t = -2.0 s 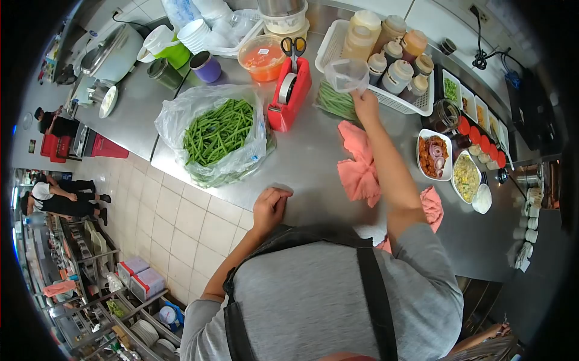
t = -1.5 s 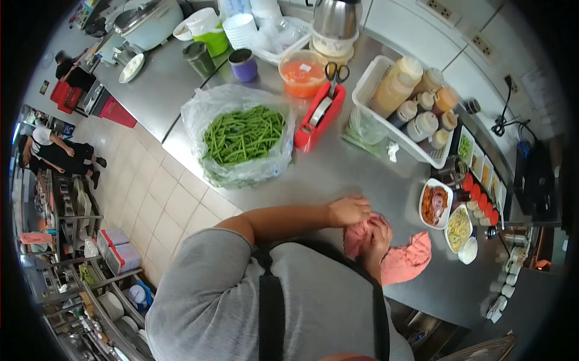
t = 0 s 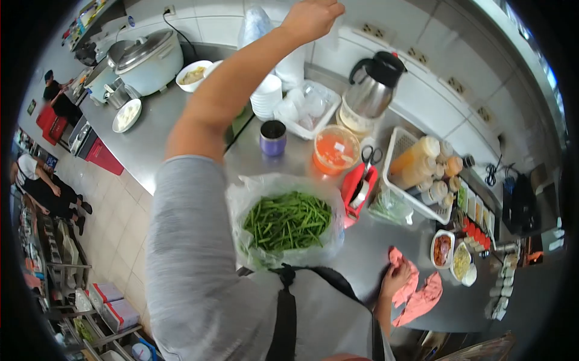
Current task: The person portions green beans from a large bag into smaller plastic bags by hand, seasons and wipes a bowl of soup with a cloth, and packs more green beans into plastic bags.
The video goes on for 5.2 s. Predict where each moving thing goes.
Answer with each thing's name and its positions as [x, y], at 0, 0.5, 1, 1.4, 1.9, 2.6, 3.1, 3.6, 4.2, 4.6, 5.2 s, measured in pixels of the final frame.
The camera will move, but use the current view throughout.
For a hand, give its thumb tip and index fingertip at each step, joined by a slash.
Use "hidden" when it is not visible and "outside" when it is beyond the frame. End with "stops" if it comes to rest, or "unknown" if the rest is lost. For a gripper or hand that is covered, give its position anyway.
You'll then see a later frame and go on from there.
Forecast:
small clear plastic bag: [327, 34] [348, 252] [328, 242] [378, 235] [376, 264] [359, 260] [361, 260] [361, 260] [360, 260] [372, 260] [379, 260]
left hand: [328, 14]/[331, 11] [337, 233]/[338, 229] [300, 241]/[300, 229] [290, 233]/[301, 214] [288, 234]/[298, 213] [301, 225]/[302, 197] [307, 224]/[313, 190] [300, 205]/[309, 188] [281, 242]/[310, 214] [291, 238]/[315, 209] [296, 237]/[317, 214]
right hand: [394, 262]/[400, 258] [379, 250]/[380, 239] [374, 249]/[369, 246] [404, 240]/[403, 233] [392, 277]/[388, 273] [369, 267]/[372, 255] [370, 266]/[370, 256] [369, 265]/[370, 255] [369, 265]/[371, 256] [392, 274]/[392, 271] [322, 268]/[315, 259]

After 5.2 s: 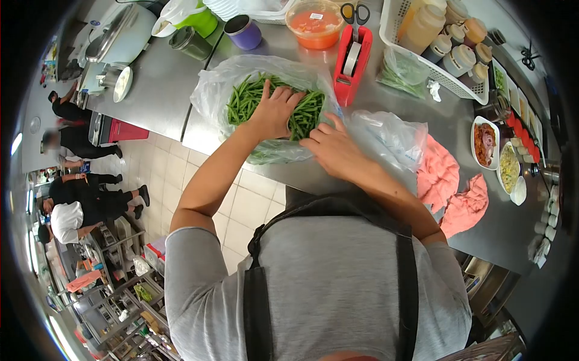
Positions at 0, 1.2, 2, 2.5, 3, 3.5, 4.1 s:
bunch of green beans: [291, 110] [295, 92] [315, 78] [277, 95] [258, 98] [232, 90] [276, 97]
left hand: [286, 121]/[302, 90] [310, 120]/[289, 87] [269, 95]/[266, 88] [289, 96]/[278, 77] [270, 87]/[259, 73] [238, 81]/[229, 64] [283, 85]/[282, 79]
right hand: [318, 153]/[305, 141] [280, 99]/[292, 70] [332, 40]/[319, 40] [275, 69]/[270, 71] [271, 132]/[272, 82] [300, 102]/[296, 94] [278, 94]/[272, 80]

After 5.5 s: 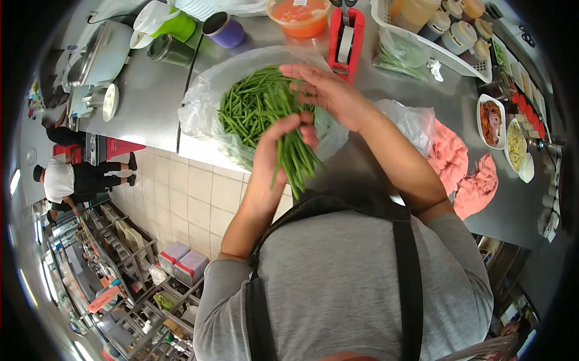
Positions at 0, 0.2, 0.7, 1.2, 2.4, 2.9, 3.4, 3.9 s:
bunch of green beans: [292, 144] [333, 171] [361, 194] [363, 192] [359, 168] [357, 148] [388, 179] [370, 155]
left hand: [293, 116]/[300, 100] [342, 167]/[353, 149] [357, 198]/[384, 185] [374, 203]/[386, 180] [377, 186]/[377, 169] [381, 159]/[377, 152] [400, 205]/[403, 172] [394, 168]/[393, 153]
right hand: [305, 65]/[286, 66] [322, 91]/[296, 103] [357, 154]/[345, 159] [366, 174]/[367, 159] [384, 140]/[380, 129] [382, 160]/[383, 154] [411, 124]/[398, 120] [424, 143]/[429, 134]

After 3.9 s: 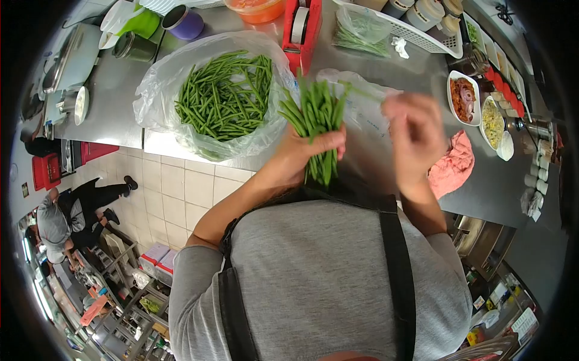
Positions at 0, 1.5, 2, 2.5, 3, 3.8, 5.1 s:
small clear plastic bag: [362, 101] [362, 101] [355, 99] [352, 79] [319, 88] [328, 92] [357, 109]
bunch of green beans: [319, 129] [328, 166] [291, 119] [342, 124] [312, 138] [320, 97] [349, 110]
left hand: [346, 141]/[347, 126] [337, 209]/[349, 178] [306, 111]/[312, 92] [352, 143]/[347, 102] [328, 130]/[333, 122] [316, 87]/[330, 81] [365, 107]/[363, 96]
right hand: [378, 111]/[383, 100] [345, 151]/[341, 130] [397, 100]/[393, 97] [377, 107]/[353, 82] [351, 140]/[323, 112] [310, 161]/[294, 144] [362, 138]/[366, 139]

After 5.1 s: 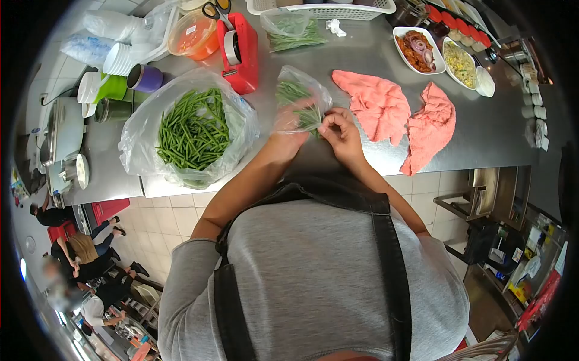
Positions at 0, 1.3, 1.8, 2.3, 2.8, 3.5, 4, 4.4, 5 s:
small clear plastic bag: [301, 101] [294, 91] [319, 84] [308, 106] [334, 146] [277, 119] [280, 122] [278, 121] [276, 116]
bunch of green beans: [299, 105] [312, 69] [314, 83] [317, 106] [305, 110] [292, 116] stops
left hand: [311, 97]/[308, 87] [298, 63]/[310, 53] [324, 102]/[324, 101] [287, 154]/[287, 147] [335, 133]/[336, 126] [187, 161]/[185, 125] [190, 153]/[191, 124] [175, 122]/[171, 98] [217, 129]/[188, 104]
right hand: [320, 126]/[324, 125] [296, 122]/[293, 113] [339, 70]/[329, 71] [353, 77]/[307, 61] [363, 118]/[326, 95] [318, 114]/[281, 88] [316, 117]/[291, 91] [307, 114]/[288, 89] [304, 117]/[284, 91]

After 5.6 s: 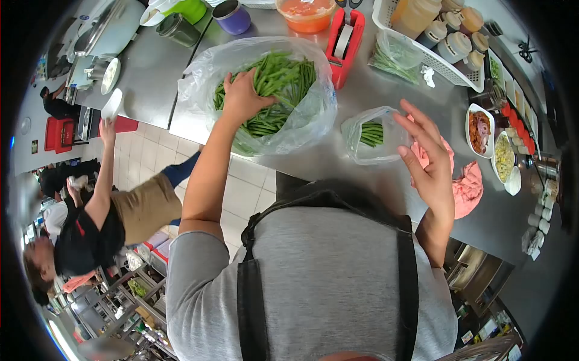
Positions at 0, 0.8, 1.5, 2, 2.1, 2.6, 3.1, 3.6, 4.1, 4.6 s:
bunch of green beans: [270, 79] [255, 74] [261, 69] [267, 110] [286, 133] [339, 180] [350, 190] [350, 176] [347, 195] [266, 114]
left hand: [276, 98]/[266, 72] [273, 86]/[268, 75] [277, 76]/[264, 67] [288, 110]/[296, 97] [304, 141]/[317, 121] [345, 187]/[370, 172] [351, 186]/[371, 185] [352, 170]/[372, 159] [359, 198]/[376, 183] [266, 89]/[269, 83]
right hand: [402, 147]/[397, 114] [408, 144]/[402, 116] [418, 139]/[413, 118] [277, 79]/[270, 60] [297, 57]/[279, 47] [367, 89]/[331, 137] [381, 140]/[344, 156] [371, 161]/[354, 118] [351, 185]/[334, 148] [402, 144]/[401, 127]

